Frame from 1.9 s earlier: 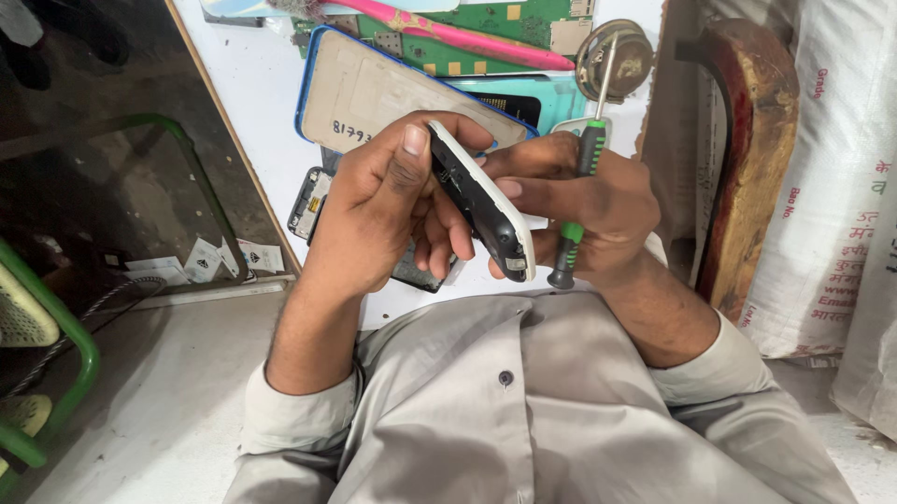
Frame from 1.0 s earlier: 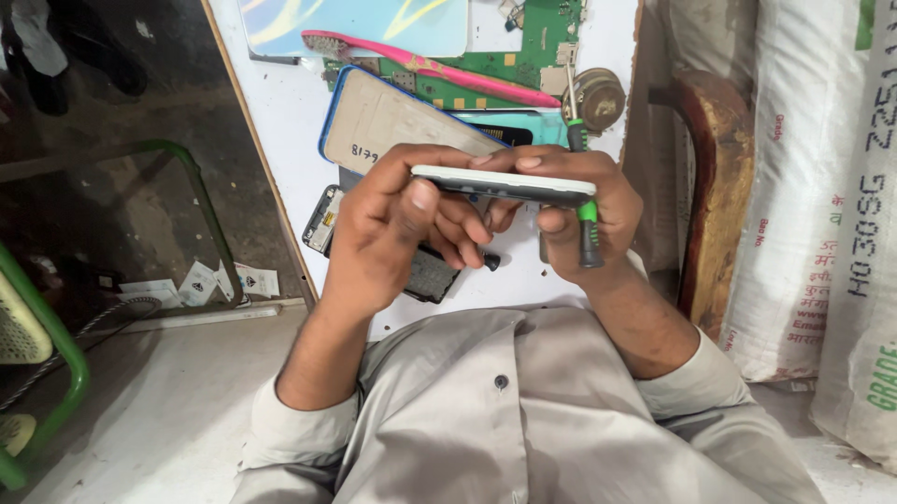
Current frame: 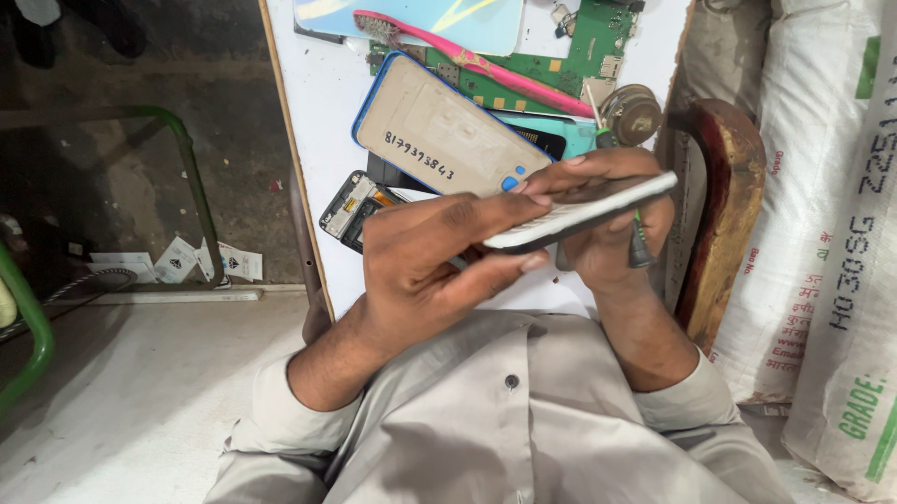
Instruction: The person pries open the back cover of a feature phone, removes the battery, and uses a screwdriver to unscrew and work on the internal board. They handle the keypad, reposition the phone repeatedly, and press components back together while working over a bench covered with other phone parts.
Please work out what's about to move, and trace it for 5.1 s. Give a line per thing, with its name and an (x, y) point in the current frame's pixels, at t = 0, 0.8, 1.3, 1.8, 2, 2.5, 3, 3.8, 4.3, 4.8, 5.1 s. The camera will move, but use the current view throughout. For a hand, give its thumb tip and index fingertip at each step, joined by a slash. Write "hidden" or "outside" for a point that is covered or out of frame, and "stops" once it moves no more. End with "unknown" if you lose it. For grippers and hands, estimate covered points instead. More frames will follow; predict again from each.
white and black feature phone: (582, 211) (586, 215) (587, 218) (586, 218) (588, 220) (585, 220) (591, 222) (592, 223) (578, 250) (573, 184) (572, 186)
green and black screwdriver: (621, 185) (628, 199) (626, 199) (623, 197) (623, 198) (621, 198) (622, 200) (622, 200) (632, 226) (641, 251) (640, 251)
left hand: (538, 261)/(532, 199) (603, 271)/(562, 210) (605, 283)/(565, 215) (606, 284)/(562, 220) (607, 284)/(565, 222) (608, 286)/(562, 224) (610, 292)/(569, 222) (612, 295)/(576, 219) (605, 258)/(560, 202) (577, 252)/(539, 161) (575, 249)/(538, 159)
right hand: (624, 224)/(582, 163) (587, 187)/(600, 109) (578, 185)/(591, 112) (573, 193)/(582, 115) (583, 196)/(578, 115) (576, 196)/(577, 113) (568, 189)/(572, 115) (557, 194)/(563, 120) (541, 236)/(537, 192) (620, 217)/(550, 214) (618, 221)/(555, 221)

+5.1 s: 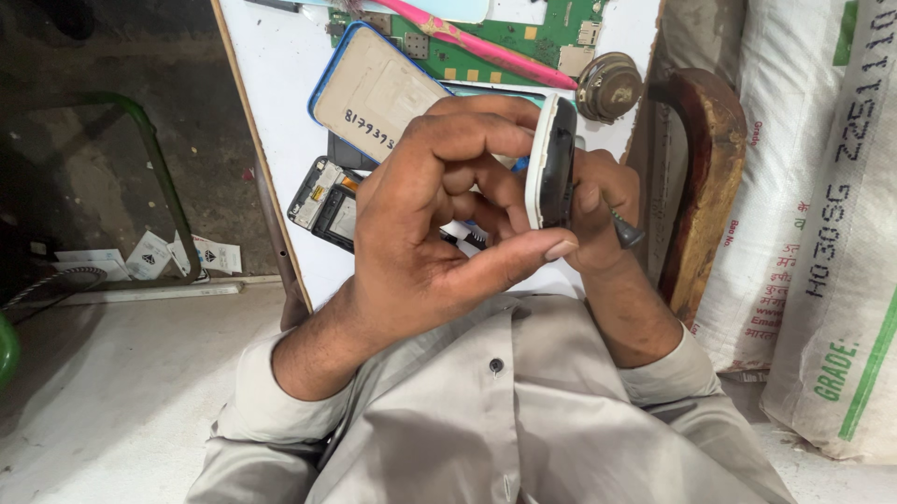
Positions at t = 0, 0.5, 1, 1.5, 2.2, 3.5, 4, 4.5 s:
white and black feature phone: (551, 162) (551, 166) (541, 178) (514, 163) (520, 151) (460, 142) (439, 131) (430, 123)
green and black screwdriver: (622, 228) (586, 197) (577, 192) (566, 189) (566, 185) (575, 166) (577, 161) (591, 155)
left hand: (556, 229)/(513, 135) (554, 240)/(503, 126) (551, 232)/(494, 120) (557, 216)/(477, 104) (511, 173)/(472, 103) (451, 149)/(429, 40) (415, 111)/(407, 30) (384, 102)/(400, 45)
right hand: (600, 197)/(536, 200) (555, 201)/(523, 137) (560, 202)/(521, 181) (538, 246)/(528, 152) (538, 207)/(521, 145) (514, 217)/(519, 148) (517, 215)/(521, 145) (544, 208)/(546, 130)

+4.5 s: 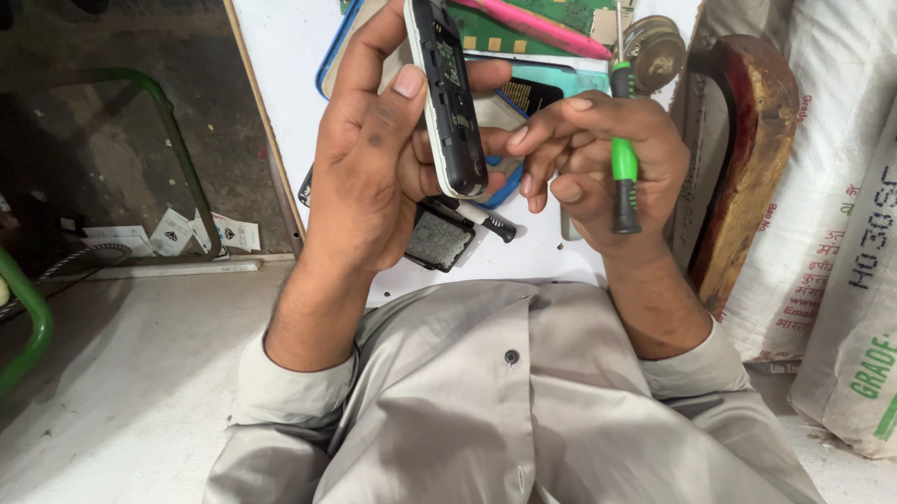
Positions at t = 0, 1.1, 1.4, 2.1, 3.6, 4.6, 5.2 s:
white and black feature phone: (447, 98) (462, 98) (471, 96) (464, 88) (473, 82) (481, 66) (483, 45)
green and black screwdriver: (624, 133) (621, 132) (615, 134) (606, 133) (580, 154) (530, 131) (534, 114)
left hand: (398, 75)/(416, 11) (445, 93)/outside (464, 101)/(408, 0) (470, 105)/(400, 6) (501, 138)/(425, 9) (495, 131)/outside (502, 115)/outside
right hand: (569, 192)/(575, 106) (553, 188)/(568, 114) (536, 184)/(560, 108) (522, 189)/(552, 105) (504, 181)/(519, 124) (492, 146)/(497, 64) (499, 124)/(501, 46)

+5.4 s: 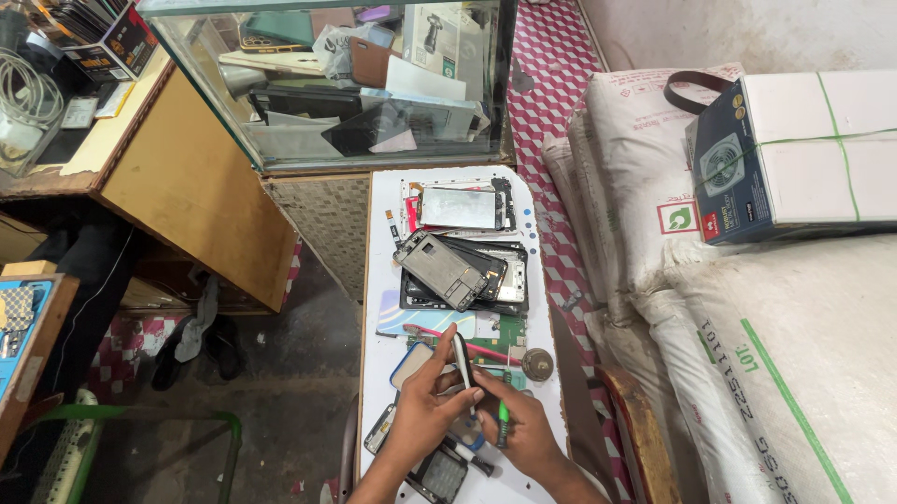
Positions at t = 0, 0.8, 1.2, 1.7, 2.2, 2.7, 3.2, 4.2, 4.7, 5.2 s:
left hand: (476, 394)/(450, 325) (476, 398)/(449, 328) (479, 398)/(448, 327) (480, 397)/(448, 327) (479, 399)/(450, 328) (474, 403)/(449, 329) (474, 402)/(448, 328) (472, 415)/(438, 336) (470, 418)/(435, 339) (468, 409)/(442, 335)
right hand: (482, 416)/(479, 370) (483, 419)/(479, 375) (485, 418)/(478, 373) (486, 418)/(481, 373) (485, 418)/(482, 372) (480, 421)/(478, 375) (483, 421)/(484, 377) (480, 422)/(481, 387) stops

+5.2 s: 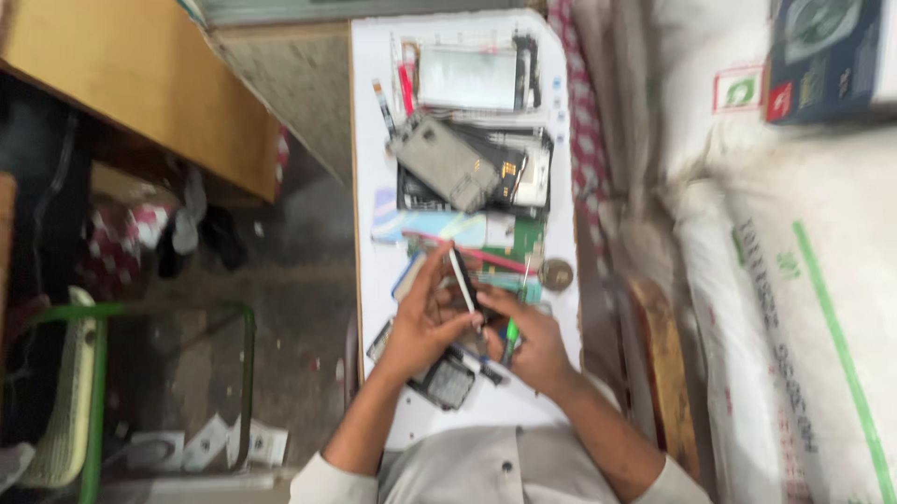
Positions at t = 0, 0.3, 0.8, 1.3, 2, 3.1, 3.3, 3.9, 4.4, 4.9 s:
white and black feature phone: (465, 286) (466, 280) (467, 278) (464, 281) (465, 278) (466, 275) (466, 275) (464, 275) (446, 282) (434, 285)
green and black screwdriver: (513, 326) (509, 319) (505, 319) (505, 318) (506, 316) (509, 316) (509, 316) (509, 319) (532, 316) (538, 309)
left hand: (476, 318)/(447, 240) (477, 311)/(451, 236) (479, 309)/(450, 233) (476, 307)/(448, 233) (478, 307)/(447, 233) (477, 303)/(446, 233) (476, 303)/(445, 233) (474, 306)/(445, 235) (438, 287)/(432, 233) (409, 278)/(441, 247)
right hand: (485, 329)/(483, 294) (485, 325)/(482, 279) (488, 322)/(480, 280) (486, 323)/(476, 276) (488, 319)/(479, 277) (485, 321)/(480, 277) (486, 321)/(479, 278) (484, 324)/(480, 282) (507, 312)/(495, 280) (513, 306)/(503, 279)

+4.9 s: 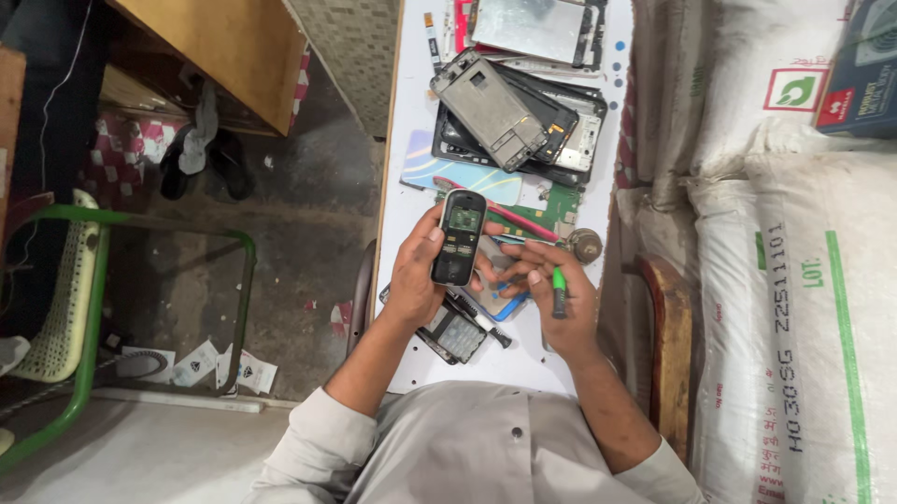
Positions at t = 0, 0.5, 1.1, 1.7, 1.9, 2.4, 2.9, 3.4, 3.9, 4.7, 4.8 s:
white and black feature phone: (457, 238) (489, 249) (478, 248) (479, 254) (477, 256) (482, 256) (483, 253) (480, 245) stops
green and black screwdriver: (558, 279) (553, 284) (539, 290) (535, 294) (531, 297) (533, 296) (527, 295) (520, 290) stops
left hand: (435, 226)/(469, 201) (485, 271)/(491, 218) (490, 269)/(466, 193) (487, 270)/(466, 199) (492, 272)/(468, 204) (495, 270)/(476, 205) (495, 270)/(473, 202) (495, 276)/(475, 200) (493, 273)/(474, 199) (491, 269)/(473, 191) (491, 270)/(473, 192)
right hand: (533, 272)/(527, 244) (519, 287)/(522, 250) (497, 300)/(506, 258) (495, 300)/(503, 264) (503, 292)/(500, 267) (499, 300)/(503, 268) (499, 299)/(501, 264) (497, 293)/(495, 260) stops

